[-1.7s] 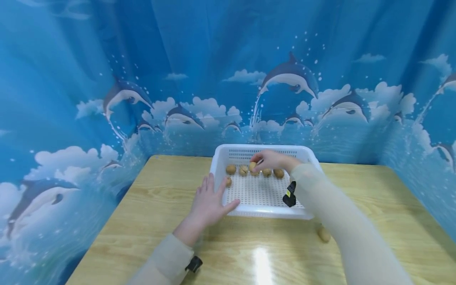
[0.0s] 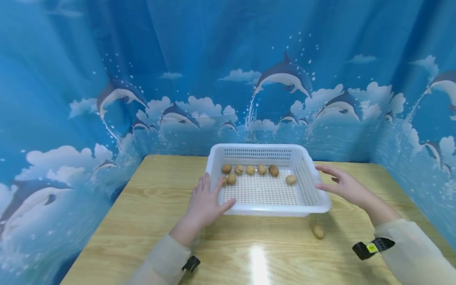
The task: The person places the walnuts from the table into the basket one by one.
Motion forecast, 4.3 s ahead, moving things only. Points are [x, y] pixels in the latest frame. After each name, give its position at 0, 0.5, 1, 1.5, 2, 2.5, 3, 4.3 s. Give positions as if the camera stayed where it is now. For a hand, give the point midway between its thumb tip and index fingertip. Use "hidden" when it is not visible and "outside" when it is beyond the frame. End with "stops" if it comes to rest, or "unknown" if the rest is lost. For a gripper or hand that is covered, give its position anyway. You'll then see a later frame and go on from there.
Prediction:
light brown walnut: [318, 231] [318, 231] [319, 230] [332, 221] [346, 205] [325, 187] [293, 168] hidden
right hand: [316, 176] [326, 204] [316, 228] [329, 220] [344, 203] [324, 185] [292, 167] unknown

